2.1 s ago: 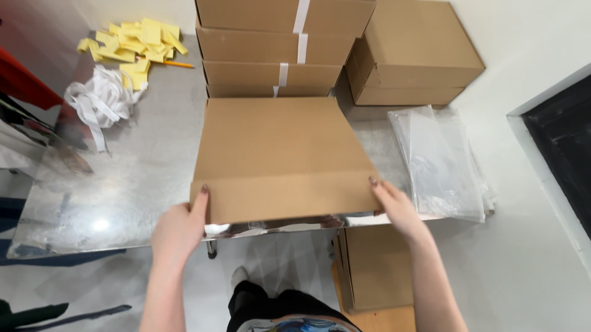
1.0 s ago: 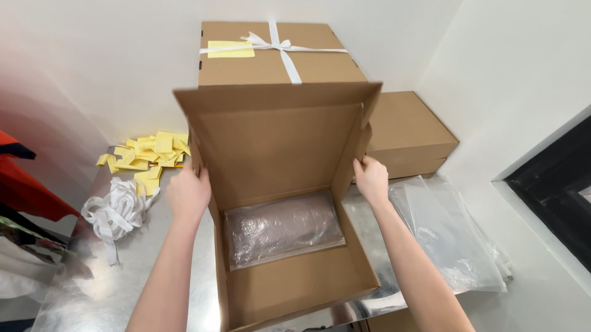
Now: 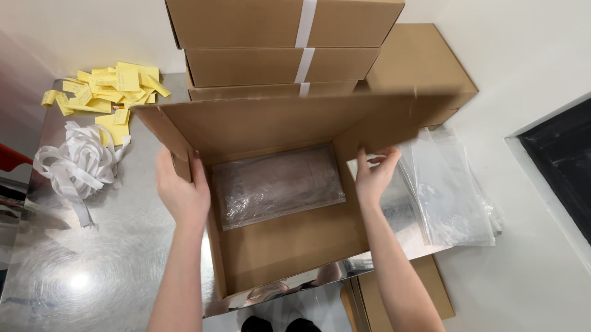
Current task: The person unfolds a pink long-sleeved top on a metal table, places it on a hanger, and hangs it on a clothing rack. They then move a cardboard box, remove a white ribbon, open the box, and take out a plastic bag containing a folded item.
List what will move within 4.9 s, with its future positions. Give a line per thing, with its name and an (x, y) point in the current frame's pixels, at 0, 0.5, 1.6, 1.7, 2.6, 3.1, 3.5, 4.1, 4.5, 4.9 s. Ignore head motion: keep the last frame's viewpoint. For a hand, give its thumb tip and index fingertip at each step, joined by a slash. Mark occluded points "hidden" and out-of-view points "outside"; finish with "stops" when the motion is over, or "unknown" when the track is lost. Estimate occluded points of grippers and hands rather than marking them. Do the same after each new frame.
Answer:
brown cardboard mailer box: (282, 184) (283, 169) (279, 162) (279, 162) (279, 162) (279, 162) (279, 162) (279, 162) (275, 169) (278, 177)
clear plastic bag with folded pinkish item: (279, 187) (279, 187) (284, 199) (283, 201) (231, 252) (60, 281) (38, 289) (71, 282) stops
left hand: (191, 158)/(169, 140) (190, 135)/(186, 148) (256, 204)/(226, 201) (256, 201)/(231, 204) (167, 279)/(169, 268) (14, 313)/(21, 325) (28, 322)/outside (110, 211)/(87, 201) (191, 130)/(165, 127) (182, 152)/(183, 158)
right hand: (361, 152)/(379, 149) (373, 120)/(378, 137) (315, 184)/(339, 175) (314, 184)/(338, 177) (285, 227)/(290, 218) (82, 247)/(109, 218) (76, 251)/(87, 210) (255, 147)/(249, 126) (359, 101)/(366, 110) (370, 121)/(370, 141)

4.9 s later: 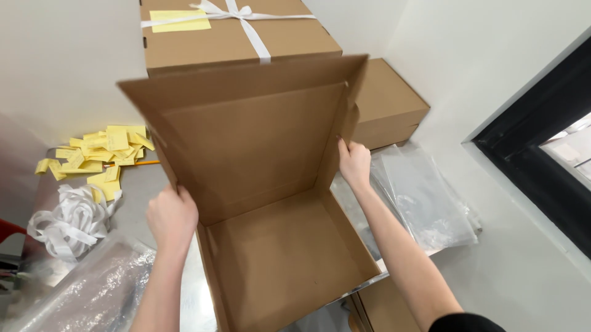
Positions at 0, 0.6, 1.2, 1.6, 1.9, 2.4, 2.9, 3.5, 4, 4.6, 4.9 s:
brown cardboard mailer box: (268, 203) (273, 233) (268, 236) (270, 234) (294, 254) (282, 211) (277, 199) (275, 195) (279, 200) (267, 191) (265, 190)
left hand: (177, 189)/(178, 195) (211, 277)/(162, 250) outside/(224, 307) outside/(215, 304) (161, 308)/(173, 272) (162, 226)/(162, 241) (155, 207)/(156, 222) (153, 196)/(160, 222) (198, 213)/(185, 181) (243, 163)/(231, 145) (206, 170)/(184, 155)
right hand: (340, 141)/(343, 158) (358, 209)/(364, 186) (372, 272)/(349, 247) (374, 270)/(354, 245) (408, 204)/(387, 196) (388, 163)/(371, 153) (381, 146)/(382, 156) (379, 140)/(381, 151) (366, 178)/(355, 142) (261, 165)/(259, 141) (304, 144)/(314, 127)

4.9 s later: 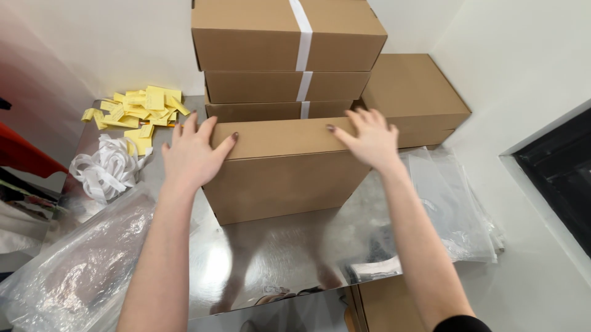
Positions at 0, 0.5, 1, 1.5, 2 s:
brown cardboard mailer box: (286, 168) (295, 220) (280, 215) (281, 210) (297, 232)
left hand: (234, 137)/(215, 120) (224, 244)/(205, 209) (251, 262)/(239, 240) (246, 220)/(228, 200) (245, 260)/(239, 255)
right hand: (332, 127)/(346, 113) (366, 222)/(391, 187) (327, 243)/(341, 223) (315, 207)/(330, 190) (369, 247)/(369, 247)

